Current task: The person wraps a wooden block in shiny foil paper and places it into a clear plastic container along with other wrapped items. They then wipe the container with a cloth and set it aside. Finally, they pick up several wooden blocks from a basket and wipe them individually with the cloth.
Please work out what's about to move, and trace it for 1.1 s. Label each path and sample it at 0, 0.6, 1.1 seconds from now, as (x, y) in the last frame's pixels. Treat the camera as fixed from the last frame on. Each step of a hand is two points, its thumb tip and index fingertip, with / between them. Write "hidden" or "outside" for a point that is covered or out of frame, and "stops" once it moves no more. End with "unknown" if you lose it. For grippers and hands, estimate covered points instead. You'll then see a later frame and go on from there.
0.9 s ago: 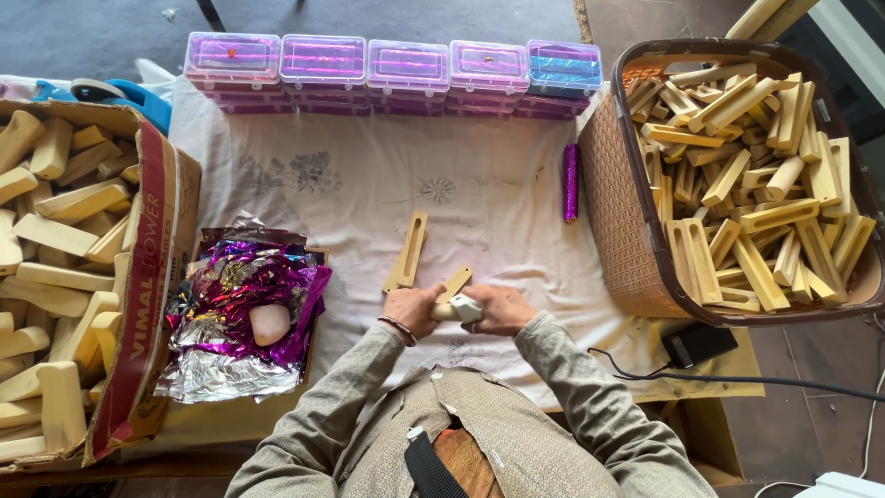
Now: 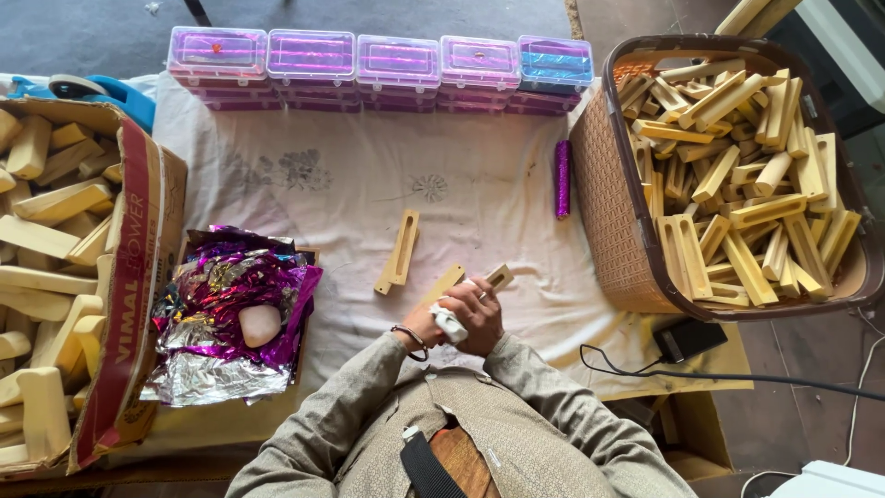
slotted wooden block: (483, 289) (461, 275) (438, 318)
small white wiping cloth: (448, 324) (469, 303) (459, 319)
left hand: (453, 317)/(454, 314) (466, 328)/(446, 296) (440, 330)/(429, 311)
right hand: (442, 310)/(449, 292) (465, 282)/(459, 287) (454, 340)/(450, 320)

